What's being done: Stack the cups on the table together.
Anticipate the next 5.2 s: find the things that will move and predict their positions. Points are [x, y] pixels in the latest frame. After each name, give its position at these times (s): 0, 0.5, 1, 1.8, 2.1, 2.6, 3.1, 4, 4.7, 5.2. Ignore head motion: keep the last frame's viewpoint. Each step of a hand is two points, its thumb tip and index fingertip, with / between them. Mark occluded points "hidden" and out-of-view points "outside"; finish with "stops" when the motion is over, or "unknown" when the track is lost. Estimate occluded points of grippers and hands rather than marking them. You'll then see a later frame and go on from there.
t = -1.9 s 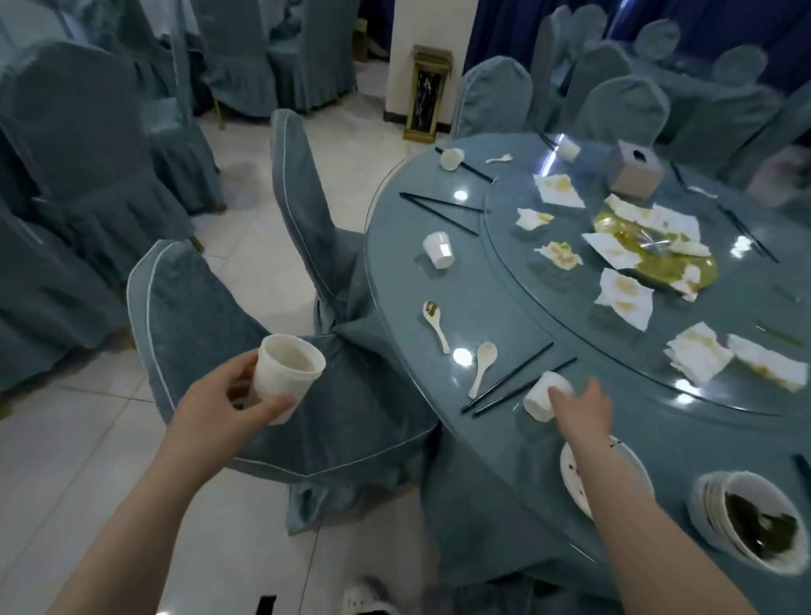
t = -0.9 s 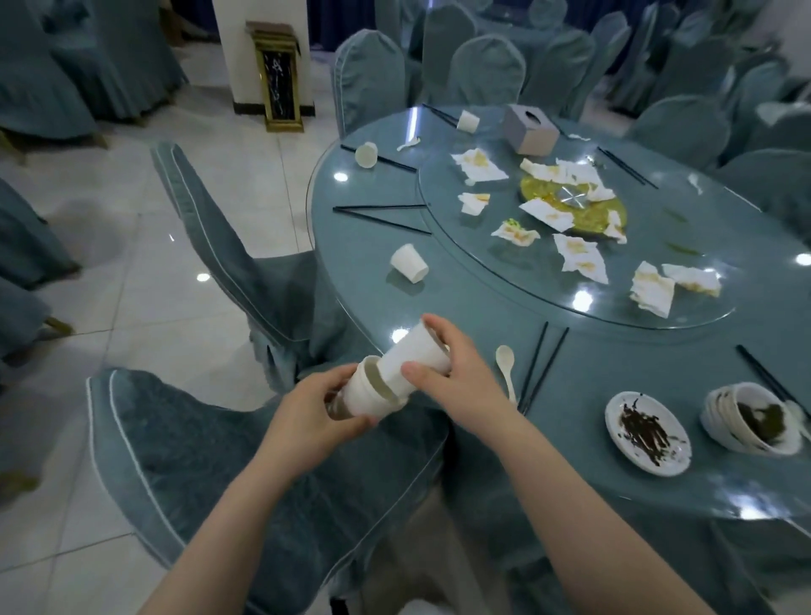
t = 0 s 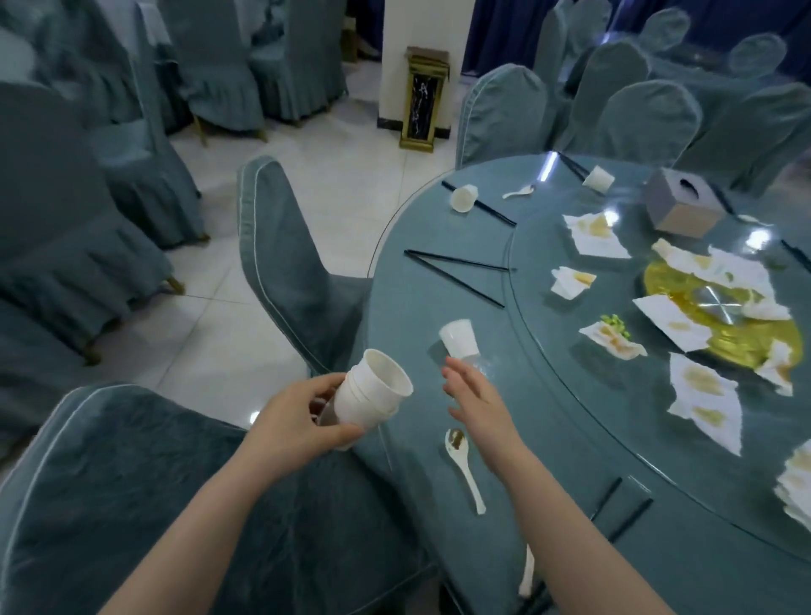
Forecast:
stack of white cups: [360, 401] [317, 399] [262, 430] outside outside hidden outside [135, 49] [329, 49] [415, 76]
small white cup: [378, 383] [328, 371] [275, 388] outside outside hidden hidden hidden hidden hidden
small white cup: [459, 339] [461, 349] [514, 410] outside hidden hidden outside [143, 20] [338, 34] [426, 66]
left hand: [363, 435]/[360, 380] [319, 429]/[310, 381] [268, 451]/[250, 395] outside outside unknown
right hand: [447, 372]/[441, 359] [456, 365]/[462, 330] [499, 432]/[526, 410] outside unknown

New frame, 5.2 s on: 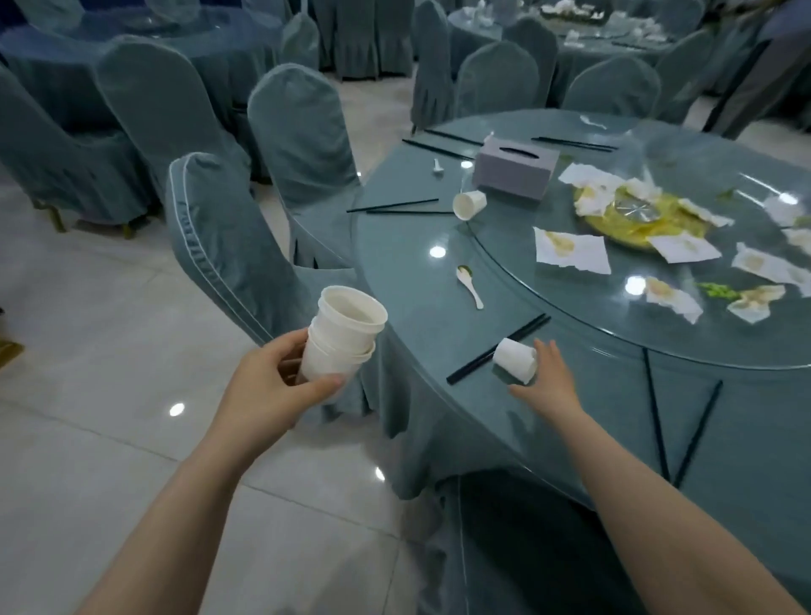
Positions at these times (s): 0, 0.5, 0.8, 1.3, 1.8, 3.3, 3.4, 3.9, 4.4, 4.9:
stack of white cups: [335, 354] [329, 242] [348, 218] [346, 180] [381, 165] [409, 321] [406, 386] outside hidden hidden
small white cup: [350, 318] [348, 221] [369, 210] hidden hidden hidden hidden hidden hidden hidden
small white cup: [516, 360] [469, 284] [411, 201] [369, 177] [400, 163] [443, 335] [441, 411] hidden hidden hidden
small white cup: [469, 204] [469, 204] [469, 204] [469, 204] [466, 204] [456, 419] [453, 502] outside hidden hidden
left hand: [342, 380]/[326, 329] [331, 261]/[332, 229] [340, 239]/[352, 206] [342, 195]/[353, 166] [378, 177]/[383, 156] [377, 331]/[425, 315] [368, 394]/[424, 379] outside unknown
right hand: [510, 390]/[535, 346] [458, 304]/[487, 282] [412, 209]/[432, 176] [370, 177]/[373, 153] [456, 206]/[465, 189] [453, 403]/[459, 399] [433, 491]/[470, 501] unknown

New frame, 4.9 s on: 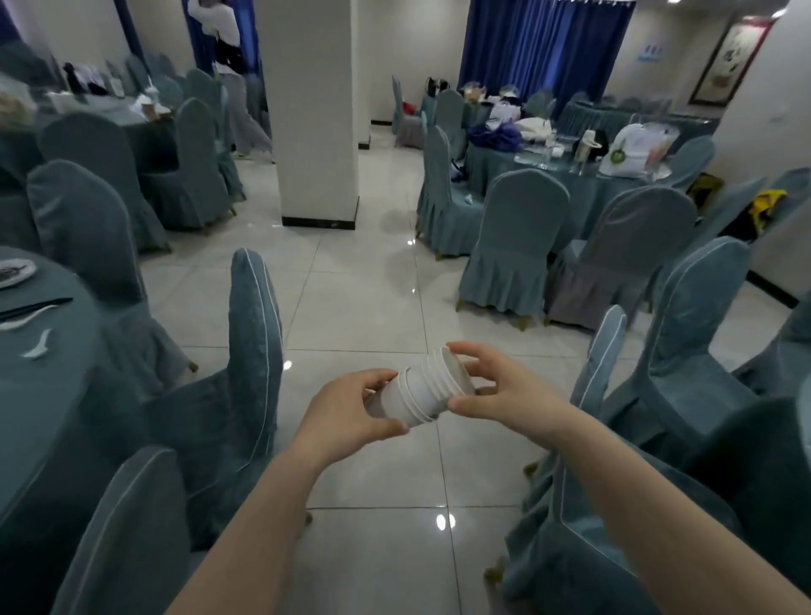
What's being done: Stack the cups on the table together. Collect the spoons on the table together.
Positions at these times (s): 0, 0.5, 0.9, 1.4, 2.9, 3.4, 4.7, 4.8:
stack of white cups: [412, 396] [339, 249] [276, 195] [228, 179] outside outside stops
small white cup: [445, 375] [356, 225] [285, 170] [232, 152] outside outside stops
white ceramic spoon: [23, 320] [23, 320] [23, 320] [23, 320] [17, 319] [15, 338] outside outside
stained white ceramic spoon: [38, 346] [38, 346] [38, 346] [38, 346] [38, 346] [38, 346] outside outside
left hand: [408, 429]/[406, 375] [348, 262]/[331, 237] [287, 197]/[271, 184] [220, 182]/[190, 172] [23, 305]/[35, 311] [26, 325]/[37, 324] outside outside
right hand: [441, 402]/[445, 342] [357, 238]/[352, 213] [283, 184]/[279, 170] [234, 162]/[225, 155] outside outside outside outside

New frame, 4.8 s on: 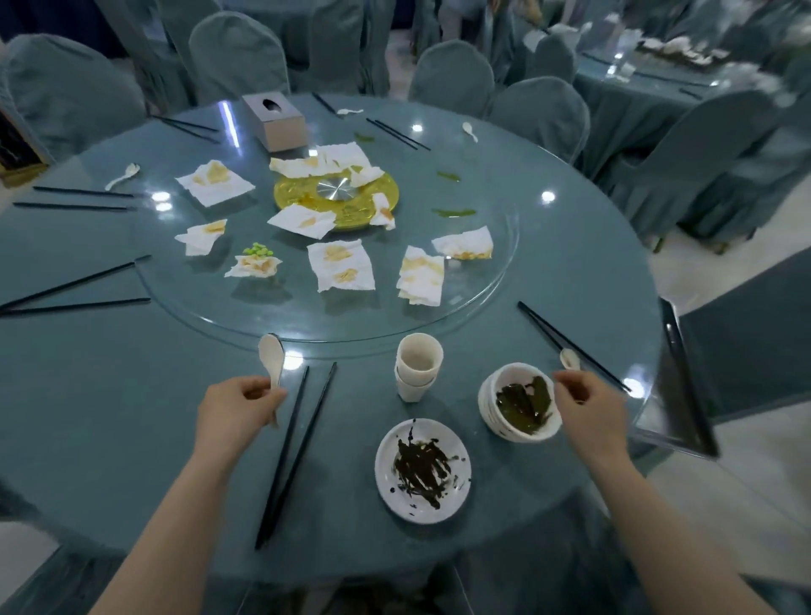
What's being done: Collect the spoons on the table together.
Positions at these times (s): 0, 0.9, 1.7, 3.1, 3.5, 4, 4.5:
white ceramic spoon: [272, 365] [324, 390] [10, 614] hidden hidden hidden hidden
stained white ceramic spoon: [274, 368] [336, 387] outside hidden hidden hidden hidden
stained white ceramic spoon: [570, 363] [560, 354] [268, 497] hidden hidden outside outside
left hand: [283, 392]/[283, 389] [342, 415]/[343, 413] outside unknown
right hand: [556, 384]/[552, 376] [572, 369]/[569, 367] [277, 534]/[273, 526] unknown

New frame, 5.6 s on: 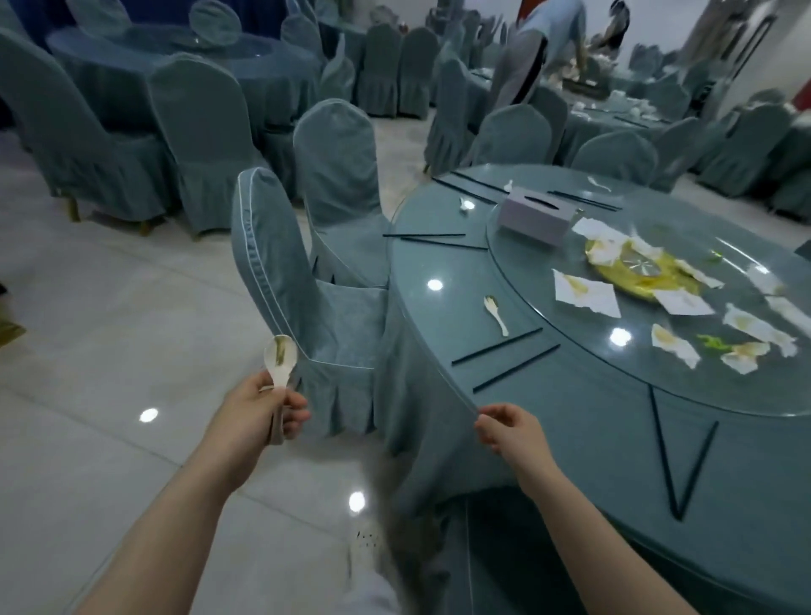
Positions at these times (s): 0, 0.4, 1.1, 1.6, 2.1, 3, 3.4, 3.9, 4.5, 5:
stained white ceramic spoon: [279, 372] [287, 255] [312, 248] [241, 211] [157, 191] hidden hidden hidden hidden hidden
stained white ceramic spoon: [495, 313] [495, 313] [442, 295] [291, 232] [168, 204] [155, 113] [214, 81] [314, 75] [376, 57] [421, 90]
left hand: [281, 391]/[295, 382] [288, 263]/[302, 271] [313, 254]/[323, 254] [239, 219]/[251, 215] [153, 195]/[165, 203] [149, 118]/[153, 119] [210, 83]/[212, 87] [308, 76]/[310, 81] [371, 57]/[370, 61] [417, 89]/[417, 92]
right hand: [481, 423]/[479, 418] [482, 328]/[484, 323] [446, 298]/[445, 300] [290, 231]/[291, 223] [169, 201]/[178, 194] [202, 127]/[201, 127] [264, 111]/[264, 111] [344, 110]/[347, 111] [388, 124]/[390, 122] [431, 181]/[429, 188]

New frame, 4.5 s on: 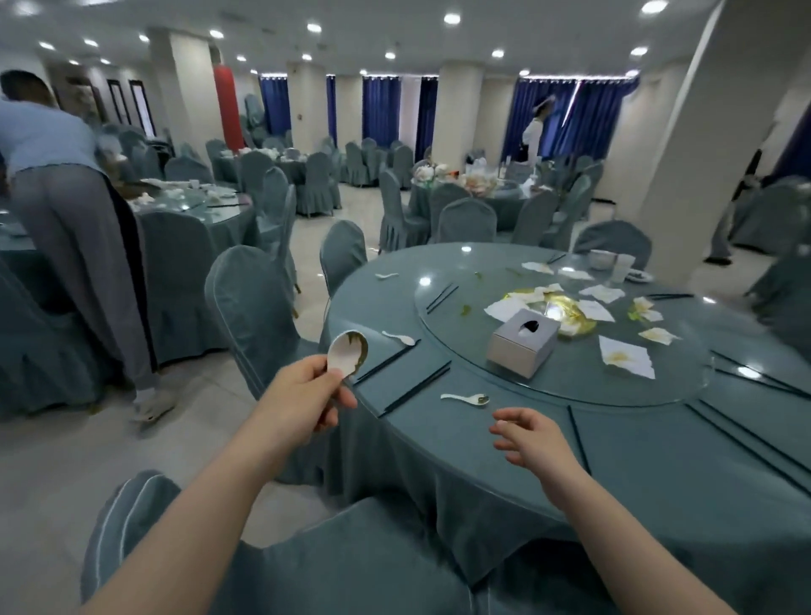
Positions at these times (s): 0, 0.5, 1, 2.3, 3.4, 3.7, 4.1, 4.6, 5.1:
stained white ceramic spoon: [345, 356] [363, 331] [365, 341] [225, 410] hidden hidden hidden hidden hidden
stained white ceramic spoon: [468, 398] [468, 398] [467, 398] [228, 430] [41, 353] [90, 318] [161, 294] [218, 267] [262, 261]
left hand: [334, 367]/[351, 374] [357, 337]/[368, 341] [360, 348]/[369, 350] [227, 412]/[242, 433] [33, 363]/[49, 365] [83, 325]/[94, 329] [157, 299]/[166, 304] [221, 270]/[227, 276] [263, 263]/[269, 268]
right hand: [497, 427]/[493, 421] [489, 416]/[492, 426] [481, 399]/[485, 408] [249, 397]/[251, 397] [118, 373]/[126, 365] [195, 329]/[182, 330] [249, 321]/[244, 321] [295, 325]/[296, 323] [341, 337]/[352, 335]

